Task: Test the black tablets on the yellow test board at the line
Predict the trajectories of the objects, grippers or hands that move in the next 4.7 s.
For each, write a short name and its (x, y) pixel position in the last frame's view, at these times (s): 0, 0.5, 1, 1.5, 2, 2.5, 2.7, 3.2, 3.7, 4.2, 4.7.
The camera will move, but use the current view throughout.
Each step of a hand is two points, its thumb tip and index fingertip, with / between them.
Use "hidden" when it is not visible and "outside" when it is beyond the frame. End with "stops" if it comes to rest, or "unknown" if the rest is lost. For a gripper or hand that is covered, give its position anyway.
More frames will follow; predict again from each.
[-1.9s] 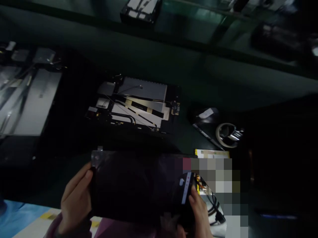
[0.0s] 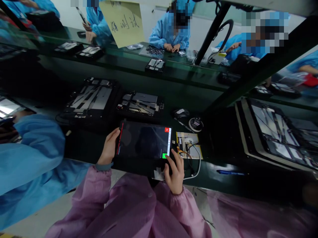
left hand: (120, 131)/(120, 129) (120, 130)/(121, 128) (120, 128)/(123, 127) (122, 130)/(125, 127) (118, 129)/(124, 126) stops
right hand: (167, 164)/(165, 156) (163, 166)/(161, 156) (131, 165)/(129, 154) (138, 133)/(135, 123) (123, 122)/(124, 122) (153, 191)/(149, 191) (149, 207)/(147, 208) (120, 203)/(117, 203) (186, 145)/(183, 138) (190, 142)/(188, 138) (196, 160)/(189, 153)

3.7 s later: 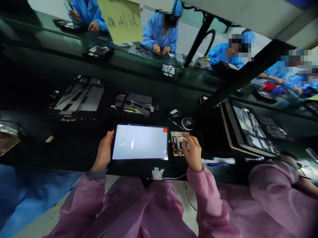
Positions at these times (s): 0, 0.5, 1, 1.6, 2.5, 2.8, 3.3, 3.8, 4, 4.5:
black tablet: (141, 142) (138, 144) (135, 143) (132, 143) (132, 143) (132, 143) (132, 143) (139, 145) (136, 143) (127, 148)
right hand: (182, 143)/(178, 137) (183, 140)/(182, 137) (191, 156)/(184, 150) (183, 165)/(182, 165) (190, 148)/(186, 149) (175, 143)/(175, 143) (174, 143)/(174, 141) (164, 138)/(164, 131) (164, 139)/(165, 131) (190, 166)/(183, 158)

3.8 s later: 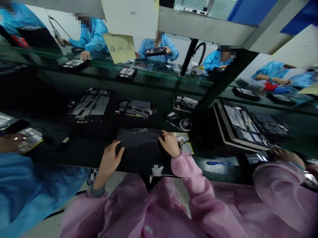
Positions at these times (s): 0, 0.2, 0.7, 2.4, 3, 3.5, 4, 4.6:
black tablet: (140, 145) (137, 143) (130, 148) (137, 148) (148, 147) (153, 96) hidden hidden
black tablet: (91, 104) (91, 104) (91, 104) (91, 104) (91, 104) (91, 104) (92, 103) (100, 101)
blue pen: (218, 163) (218, 163) (218, 163) (168, 168) hidden hidden hidden hidden
left hand: (121, 147)/(118, 142) (115, 144)/(112, 136) (117, 149)/(121, 146) (121, 144)/(120, 140) (121, 144)/(122, 141) (121, 113)/(126, 109) (77, 115)/(66, 110) (77, 119)/(76, 115)
right hand: (162, 138)/(162, 132) (161, 137)/(162, 130) (187, 163)/(180, 155) (161, 156)/(162, 150) unknown

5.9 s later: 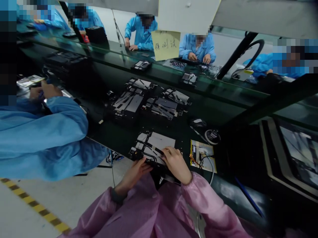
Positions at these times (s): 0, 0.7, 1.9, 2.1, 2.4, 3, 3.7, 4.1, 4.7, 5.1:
black tablet: (156, 148) (155, 149) (166, 140) (167, 147) (155, 153) (158, 146) (153, 144) stops
thin black cable: (204, 161) (204, 161) (204, 161) (204, 161) (204, 161) (204, 161) (202, 163) (215, 164) stops
left hand: (147, 157)/(148, 157) (130, 159)/(131, 149) (158, 134)/(160, 133) (140, 120)/(139, 119) (147, 130)/(145, 128) (138, 157)/(140, 143) (194, 156)/(196, 153) (187, 150)/(189, 150) (190, 151)/(187, 153) (189, 151)/(187, 153)
right hand: (165, 156)/(161, 152) (164, 155)/(161, 152) (208, 140)/(206, 140) (214, 153)/(203, 149) (186, 160)/(184, 156) (182, 158)/(179, 151) (216, 176)/(210, 172) (202, 155)/(198, 151) (198, 154)/(194, 147) (197, 154)/(193, 149)

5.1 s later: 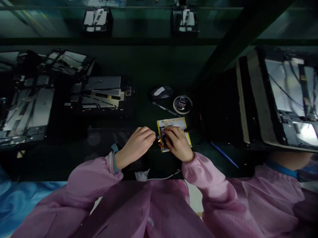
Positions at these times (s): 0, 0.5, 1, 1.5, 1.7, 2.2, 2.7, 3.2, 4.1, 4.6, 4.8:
thin black cable: (194, 131) (194, 131) (194, 131) (194, 131) (189, 133) (179, 139) (187, 139) (188, 138) (210, 159) stops
left hand: (155, 140)/(155, 141) (155, 138)/(154, 140) (156, 138)/(155, 140) (156, 138)/(156, 139) (156, 144)/(158, 138) (163, 162)/(165, 157) (160, 165)/(163, 165) (167, 172)/(172, 171) (160, 162)/(165, 162) (158, 167)/(159, 164) (157, 166)/(161, 163)
right hand: (167, 137)/(162, 132) (166, 137)/(162, 133) (167, 140)/(162, 136) (163, 142)/(160, 139) (181, 143)/(172, 137) (177, 171)/(173, 163) (200, 166)/(197, 165) (199, 151)/(195, 143) (173, 170)/(169, 167) (152, 177)/(149, 172) (147, 187)/(144, 181)

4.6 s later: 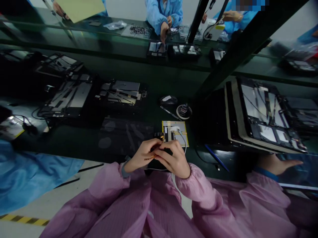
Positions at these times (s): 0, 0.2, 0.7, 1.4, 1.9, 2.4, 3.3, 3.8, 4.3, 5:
left hand: (162, 150)/(163, 149) (161, 151)/(164, 149) (159, 145)/(161, 146) (159, 143)/(160, 146) (156, 143)/(158, 144) (157, 143)/(159, 144) (155, 143)/(158, 144) (154, 143)/(157, 144) (154, 143)/(157, 144) (156, 144)/(158, 141)
right hand: (157, 156)/(155, 151) (153, 161)/(151, 156) (152, 163)/(150, 160) (149, 161)/(149, 162) (164, 142)/(159, 143) (163, 144)/(159, 145) stops

